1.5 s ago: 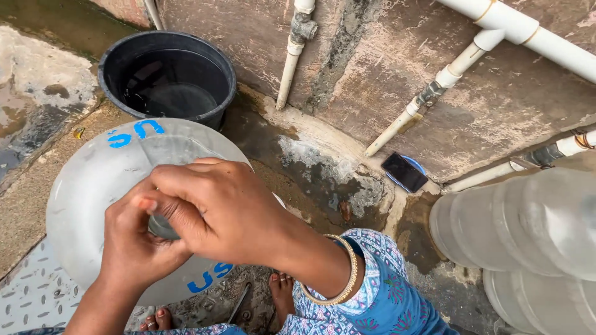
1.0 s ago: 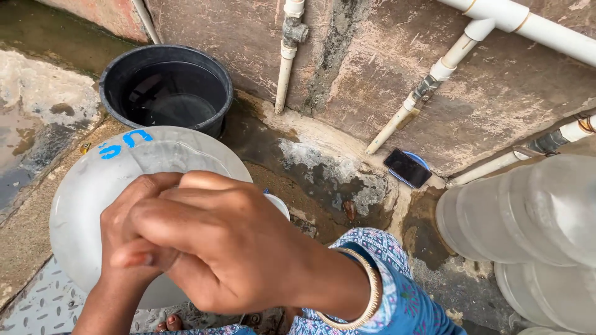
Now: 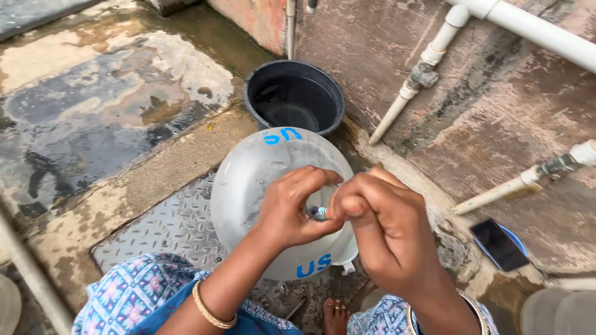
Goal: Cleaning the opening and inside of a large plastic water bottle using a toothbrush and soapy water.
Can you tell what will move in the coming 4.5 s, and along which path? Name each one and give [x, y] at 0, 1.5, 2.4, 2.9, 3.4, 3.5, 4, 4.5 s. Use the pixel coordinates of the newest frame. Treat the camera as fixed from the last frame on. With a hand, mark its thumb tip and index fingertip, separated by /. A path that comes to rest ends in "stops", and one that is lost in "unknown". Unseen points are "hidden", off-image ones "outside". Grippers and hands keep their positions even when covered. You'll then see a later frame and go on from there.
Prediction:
large plastic water bottle with blue US lettering: [284, 205] [276, 201] [289, 197] [288, 200] [282, 202] [285, 202] [287, 208] [273, 211]
left hand: [346, 216]/[336, 180] [300, 217]/[302, 176] [323, 202]/[317, 183] [329, 211]/[320, 187] [325, 206]/[311, 190] [322, 202]/[307, 191] [315, 217]/[307, 197] [294, 237]/[294, 194]
right hand: [342, 195]/[339, 214] [313, 174]/[301, 186] [330, 210]/[316, 215] [363, 182]/[348, 213] [342, 188]/[330, 209] [329, 187]/[324, 206] [303, 192]/[304, 206] [292, 208]/[286, 216]

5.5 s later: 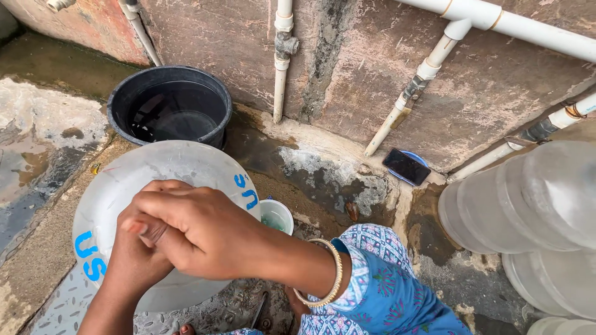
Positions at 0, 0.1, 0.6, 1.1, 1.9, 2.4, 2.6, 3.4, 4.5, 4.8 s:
large plastic water bottle with blue US lettering: [166, 225] [172, 225] [166, 225] [157, 227] [165, 220] [171, 239] [171, 235] [159, 235] [159, 246] [153, 239]
purple and teal toothbrush: hidden hidden hidden hidden [168, 224] [188, 219] [190, 224] [195, 220] hidden hidden
left hand: [200, 225]/[187, 207] [203, 230]/[193, 216] [216, 214]/[197, 193] [214, 215]/[192, 197] [221, 208]/[193, 175] [225, 244]/[203, 202] [231, 233]/[205, 207] [213, 214]/[200, 195] [203, 239]/[193, 174] [216, 220]/[199, 178]
right hand: [138, 226]/[148, 227] [131, 224]/[152, 226] [138, 210]/[170, 231] [152, 201]/[178, 223] [161, 196]/[185, 218] [181, 173]/[192, 199] [163, 189]/[185, 205] [176, 172]/[193, 201] [155, 203]/[163, 220] [158, 197]/[175, 218]

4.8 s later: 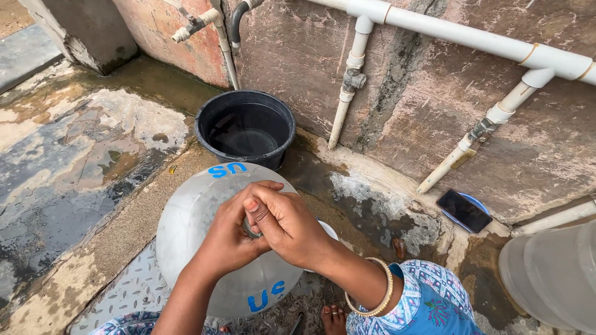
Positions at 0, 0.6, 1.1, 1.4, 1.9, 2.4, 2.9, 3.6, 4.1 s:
left hand: [283, 234]/[275, 194] [282, 233]/[280, 188] [281, 235]/[276, 187] [278, 240]/[262, 204] [284, 237]/[278, 209] [281, 245]/[279, 210] [281, 249]/[275, 196] [256, 256]/[256, 222] [263, 258]/[260, 232]
right hand: [249, 203]/[255, 224] [279, 204]/[281, 226] [269, 204]/[267, 221] [258, 193]/[262, 216] [252, 215]/[265, 230] [264, 226]/[273, 239] [243, 242]/[257, 250] [254, 209]/[251, 222] [246, 277]/[240, 273]

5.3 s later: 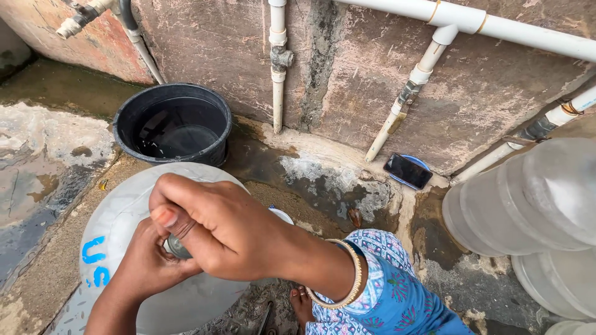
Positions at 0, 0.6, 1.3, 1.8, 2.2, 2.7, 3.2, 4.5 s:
large plastic water bottle with blue US lettering: [170, 247] [170, 230] [168, 233] [167, 234] [167, 233] [169, 232] [163, 237] [167, 238]
left hand: [209, 254]/[203, 223] [194, 216]/[176, 192] [217, 233]/[209, 207] [224, 243]/[211, 208] [220, 238]/[210, 200] [225, 237]/[216, 202] [224, 235]/[213, 197] [220, 245]/[216, 206]
right hand: [161, 216]/[174, 224] [166, 208]/[175, 212] [155, 232]/[167, 239] [165, 209]/[175, 217] [188, 193]/[193, 205] [182, 199]/[192, 206] [222, 174]/[218, 190] [202, 200]/[209, 223]

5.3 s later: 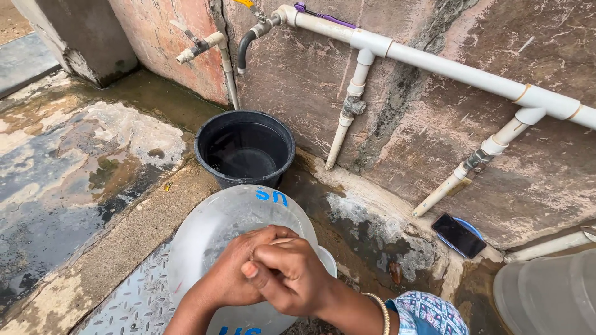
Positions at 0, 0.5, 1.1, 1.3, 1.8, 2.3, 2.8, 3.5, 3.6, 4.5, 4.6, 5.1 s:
large plastic water bottle with blue US lettering: [244, 261] [242, 253] [241, 259] [247, 261] [244, 260] [243, 253] [241, 245] [218, 248] [209, 251] [164, 269] [172, 266] [158, 263]
purple and teal toothbrush: hidden hidden [292, 265] [289, 267] [283, 270] [394, 233] [403, 279] [348, 242] [344, 241] [331, 241] stops
steel pot of dark gravel: hidden hidden hidden hidden hidden hidden [417, 322] [417, 322] [417, 322] [417, 322] [417, 322] [399, 310]
left hand: [286, 283]/[292, 240] [266, 259]/[264, 211] [289, 279]/[292, 242] [289, 285]/[291, 251] [285, 283]/[292, 241] [276, 270]/[281, 234] [253, 260]/[249, 230] [214, 261]/[209, 231] [203, 265]/[197, 235] outside outside outside
right hand: [255, 273]/[281, 284] [282, 258]/[272, 269] [350, 281]/[324, 296] [293, 263]/[295, 280] [297, 325]/[305, 311] [527, 298]/[439, 275] [404, 270]/[395, 263] [346, 245]/[344, 241] [345, 246]/[343, 241] [387, 321]/[393, 317] outside/[385, 327] outside

